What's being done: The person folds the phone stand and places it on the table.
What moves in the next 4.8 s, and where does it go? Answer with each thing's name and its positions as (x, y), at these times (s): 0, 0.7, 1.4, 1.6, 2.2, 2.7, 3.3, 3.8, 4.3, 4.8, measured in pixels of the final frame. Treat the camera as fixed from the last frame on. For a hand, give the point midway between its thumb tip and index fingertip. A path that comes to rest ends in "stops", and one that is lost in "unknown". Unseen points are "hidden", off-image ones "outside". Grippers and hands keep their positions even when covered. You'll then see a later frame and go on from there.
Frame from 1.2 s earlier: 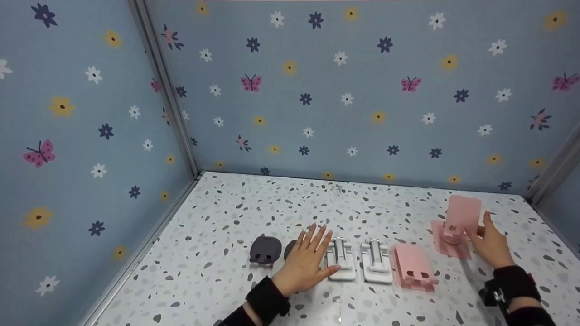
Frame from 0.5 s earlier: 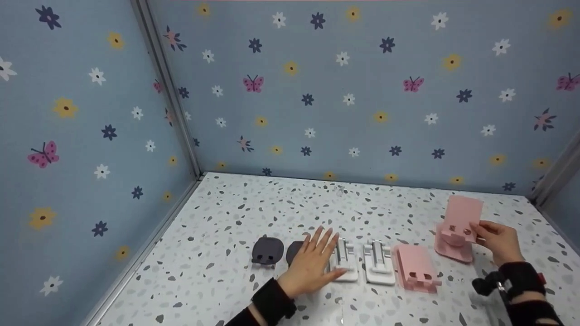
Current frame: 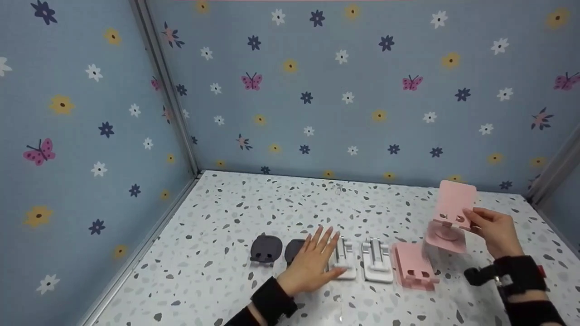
pink folding phone stand: (452, 216) (407, 216) (379, 225) (376, 227) (364, 229) (362, 233) (359, 228) (360, 228) (360, 233) (361, 237)
left hand: (335, 245) (347, 227) (359, 237) (354, 237) (344, 232) (339, 228) (339, 226) (340, 229) (344, 226) (347, 234)
right hand: (452, 203) (413, 207) (384, 218) (382, 221) (372, 229) (367, 239) (369, 227) (367, 221) (367, 226) (365, 231)

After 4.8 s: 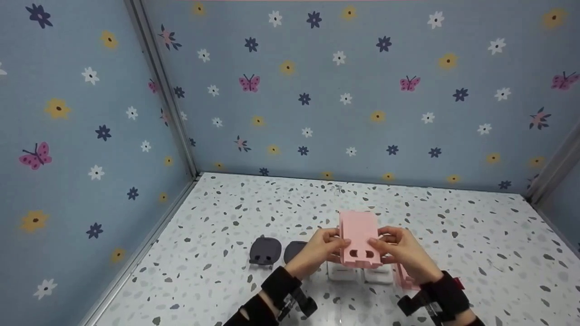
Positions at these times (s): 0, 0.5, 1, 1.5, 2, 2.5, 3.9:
pink folding phone stand: (360, 239) (359, 240) (364, 239) (376, 238) (402, 243) (443, 248) hidden
left hand: (346, 236) (345, 237) (340, 225) (328, 220) (305, 225) (280, 228) unknown
right hand: (364, 233) (363, 234) (370, 231) (382, 231) (408, 237) (451, 239) unknown

